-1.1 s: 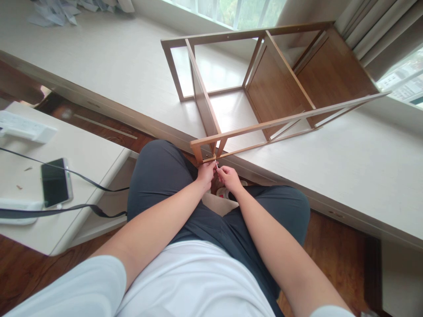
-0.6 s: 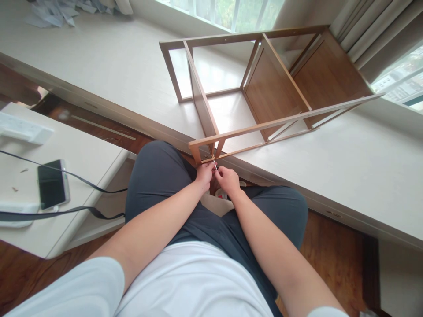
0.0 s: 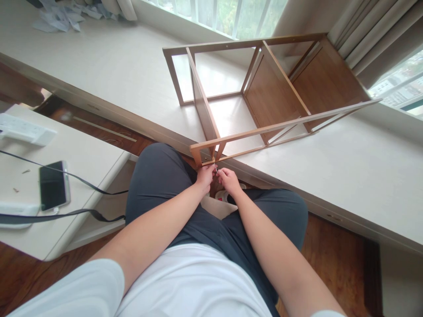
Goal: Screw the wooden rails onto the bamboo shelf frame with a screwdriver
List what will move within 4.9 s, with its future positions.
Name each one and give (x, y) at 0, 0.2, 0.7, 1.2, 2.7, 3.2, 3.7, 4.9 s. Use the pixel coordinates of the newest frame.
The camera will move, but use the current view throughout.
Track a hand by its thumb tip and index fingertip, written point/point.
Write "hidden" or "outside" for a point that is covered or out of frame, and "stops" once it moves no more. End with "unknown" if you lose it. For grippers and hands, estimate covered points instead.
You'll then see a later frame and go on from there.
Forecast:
bamboo shelf frame: (253, 98) (253, 98) (253, 98) (253, 98) hidden (248, 87) (234, 89) (248, 118)
right hand: (218, 171)/(217, 177) (218, 171)/(217, 177) (218, 171)/(217, 177) (218, 173)/(218, 181) (239, 165)/(242, 170) unknown

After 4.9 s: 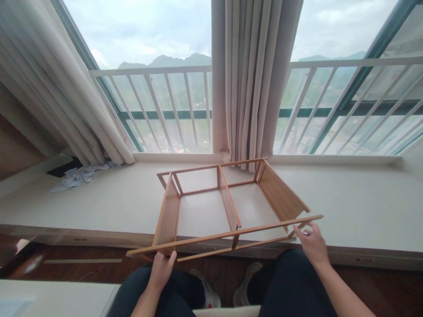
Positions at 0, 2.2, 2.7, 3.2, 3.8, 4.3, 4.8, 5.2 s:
bamboo shelf frame: (226, 207) (229, 193) stops
small metal screw: hidden hidden hidden hidden outside (168, 287) (240, 256) (250, 252)
left hand: (175, 251)/(175, 257) outside outside outside outside unknown

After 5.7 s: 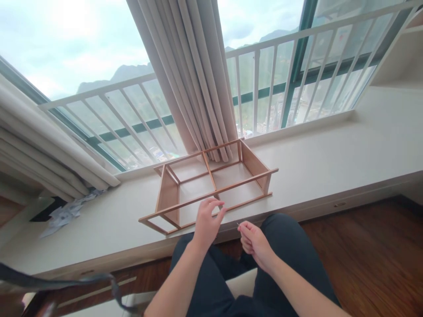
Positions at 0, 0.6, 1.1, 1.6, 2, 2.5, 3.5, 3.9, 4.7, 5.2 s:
small metal screw: (238, 224) (238, 231) (237, 233) (236, 234) (235, 230) (221, 205) (217, 201) stops
left hand: (224, 209)/(225, 206) (219, 196)/(221, 185) (221, 201)/(223, 189) (221, 192)/(225, 188) (218, 189)/(224, 186) (218, 191)/(224, 188) (219, 192)/(224, 191) (218, 191)/(223, 193) stops
right hand: (242, 226)/(241, 232) (240, 233)/(243, 237) (237, 235)/(241, 239) (234, 235)/(240, 239) (233, 231)/(240, 236) (221, 203)/(224, 209) (218, 201)/(221, 205) (216, 199)/(219, 205) (215, 203)/(219, 204) (216, 199)/(218, 204)

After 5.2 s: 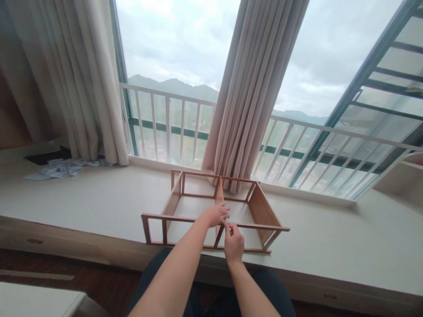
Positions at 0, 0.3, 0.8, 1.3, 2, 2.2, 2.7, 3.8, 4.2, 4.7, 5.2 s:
small metal screwdriver: hidden hidden hidden (237, 266) (229, 270) (226, 266) (230, 265) (228, 234) stops
left hand: (226, 216)/(228, 221) (227, 216)/(229, 221) (228, 213)/(232, 216) (221, 261)/(224, 272) (231, 270)/(232, 278) (230, 268)/(231, 273) (230, 263)/(233, 270) (230, 267)/(233, 278) (230, 268)/(233, 279) (231, 269)/(233, 280) (231, 272)/(233, 281)
right hand: (228, 223)/(225, 229) (228, 222)/(222, 228) (242, 257)/(239, 260) (239, 265)/(237, 266) (230, 282)/(228, 286) (228, 285)/(225, 282) (229, 279)/(226, 281) (227, 242)/(226, 242) (227, 241)/(225, 242) (230, 239)/(227, 239) (233, 238)/(231, 238)

